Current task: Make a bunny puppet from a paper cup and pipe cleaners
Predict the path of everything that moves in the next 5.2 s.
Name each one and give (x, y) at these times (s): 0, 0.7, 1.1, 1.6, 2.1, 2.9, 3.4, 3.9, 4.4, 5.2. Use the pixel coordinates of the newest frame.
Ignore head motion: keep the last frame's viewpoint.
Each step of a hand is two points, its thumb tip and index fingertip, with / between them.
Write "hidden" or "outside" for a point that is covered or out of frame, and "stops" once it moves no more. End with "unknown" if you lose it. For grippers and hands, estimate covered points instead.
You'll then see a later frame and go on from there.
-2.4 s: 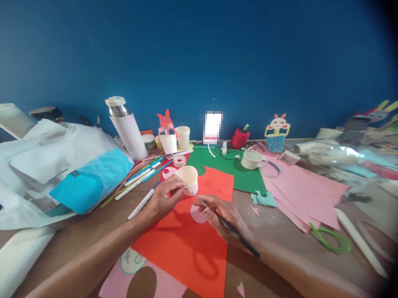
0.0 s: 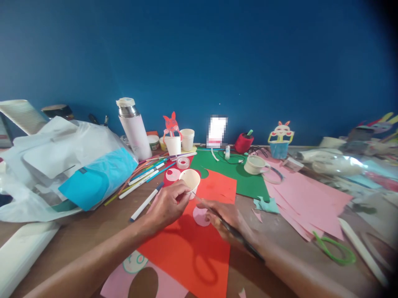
black-handled scissors: (226, 225) (227, 238) (224, 237) (221, 237) (232, 214) (226, 228) (220, 236) (226, 226) (222, 237) (223, 232)
right hand: (209, 215)/(200, 206) (212, 222)/(200, 207) (210, 222)/(198, 208) (210, 220)/(198, 206) (217, 204)/(204, 200) (210, 218)/(201, 208) (209, 222)/(199, 208) (211, 216)/(201, 207) (208, 225)/(197, 211) (212, 217)/(199, 207)

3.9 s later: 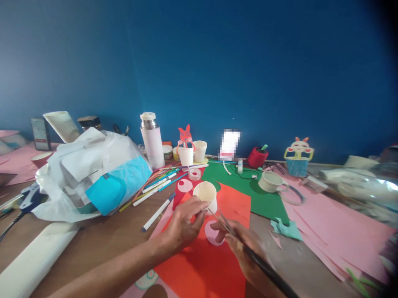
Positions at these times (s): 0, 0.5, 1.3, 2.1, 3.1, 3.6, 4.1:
white paper cup: (206, 196) (207, 195) (213, 192) (209, 189) (196, 211) (202, 207) (213, 198)
black-handled scissors: (244, 247) (240, 259) (241, 254) (250, 229) (241, 249) (255, 227) (258, 227)
left hand: (204, 211)/(211, 208) (206, 213)/(212, 211) (203, 202)/(202, 210) (207, 205)/(210, 205) (197, 197)/(202, 201) (200, 219)/(207, 191) (194, 211)/(202, 187)
right hand: (227, 234)/(216, 223) (224, 244)/(212, 226) (228, 235)/(215, 222) (236, 216)/(220, 209) (227, 236)/(216, 221) (237, 216)/(223, 208) (241, 218)/(228, 210)

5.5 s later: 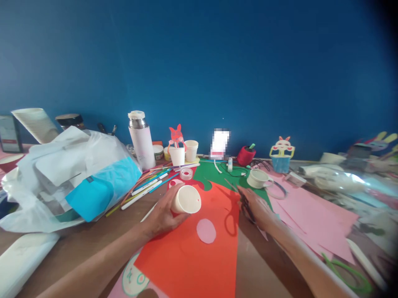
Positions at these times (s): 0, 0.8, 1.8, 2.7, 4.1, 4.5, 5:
white paper cup: (187, 200) (187, 196) (184, 193) (193, 199) (203, 213) (204, 211) (201, 216)
left hand: (186, 212)/(184, 184) (189, 203)/(189, 189) (189, 199)/(182, 184) (188, 208)/(183, 181) (201, 227)/(205, 201) (201, 226)/(201, 200) (197, 231)/(198, 201)

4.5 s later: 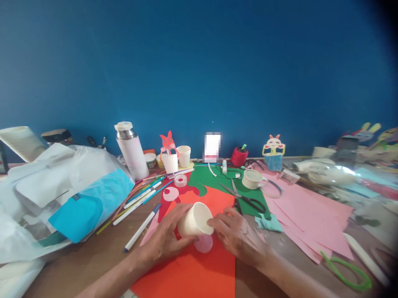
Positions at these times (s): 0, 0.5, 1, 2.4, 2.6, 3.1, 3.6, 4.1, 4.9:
white paper cup: (197, 220) (194, 226) (202, 228) (196, 232) (199, 227) (197, 228) (196, 231) (198, 228) (203, 220)
left hand: (194, 236)/(194, 208) (191, 242)/(190, 209) (188, 230)/(194, 207) (186, 217)/(184, 225) (188, 217)/(188, 222) (188, 216)/(187, 223) (184, 220)/(183, 225) (188, 216)/(186, 223) (185, 214)/(188, 216)
right hand: (217, 226)/(208, 226) (211, 247)/(214, 206) (210, 235)/(208, 210) (206, 240)/(203, 218) (205, 239)/(204, 214) (204, 241)/(203, 214) (204, 242)/(202, 217) (205, 239)/(203, 214) (205, 239)/(207, 219)

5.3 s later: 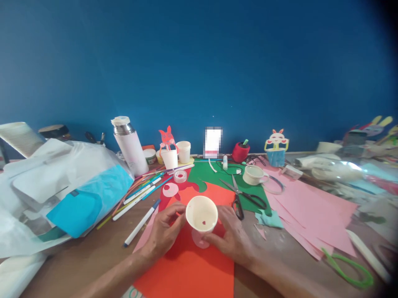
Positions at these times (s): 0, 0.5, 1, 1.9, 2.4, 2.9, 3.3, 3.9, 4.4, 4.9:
white paper cup: (201, 215) (199, 228) (194, 219) (171, 195) (149, 183) (157, 187) (164, 190) stops
orange paper sheet: (192, 251) (192, 251) (192, 251) (192, 251) (192, 251) (191, 247) (192, 246) (200, 250) (202, 256) (216, 255)
pink paper circle: (200, 238) (200, 238) (200, 238) (200, 238) (200, 234) (206, 237) (212, 241) (220, 240) (216, 256) (226, 241)
left hand: (187, 214)/(192, 213) (200, 242)/(197, 204) (188, 224)/(188, 205) (178, 202)/(170, 190) (157, 187)/(152, 178) unknown
right hand: (205, 234)/(206, 213) (206, 233)/(201, 211) (212, 224)/(206, 212) (216, 219)/(209, 217) (204, 237)/(201, 226) (210, 228)/(209, 230) (212, 231)/(207, 233) (222, 233)/(218, 235) (215, 247)/(209, 242) (227, 231)/(222, 233)

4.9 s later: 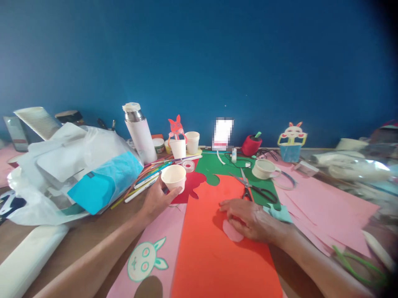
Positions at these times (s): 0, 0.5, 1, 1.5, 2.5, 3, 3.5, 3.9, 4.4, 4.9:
pink paper circle: (233, 228) (233, 214) (231, 217) (225, 221) stops
right hand: (234, 219)/(228, 221) (231, 206)/(229, 209) (230, 209)/(228, 211) (225, 212)/(221, 212) (225, 211)/(223, 212) (225, 210)/(223, 212) stops

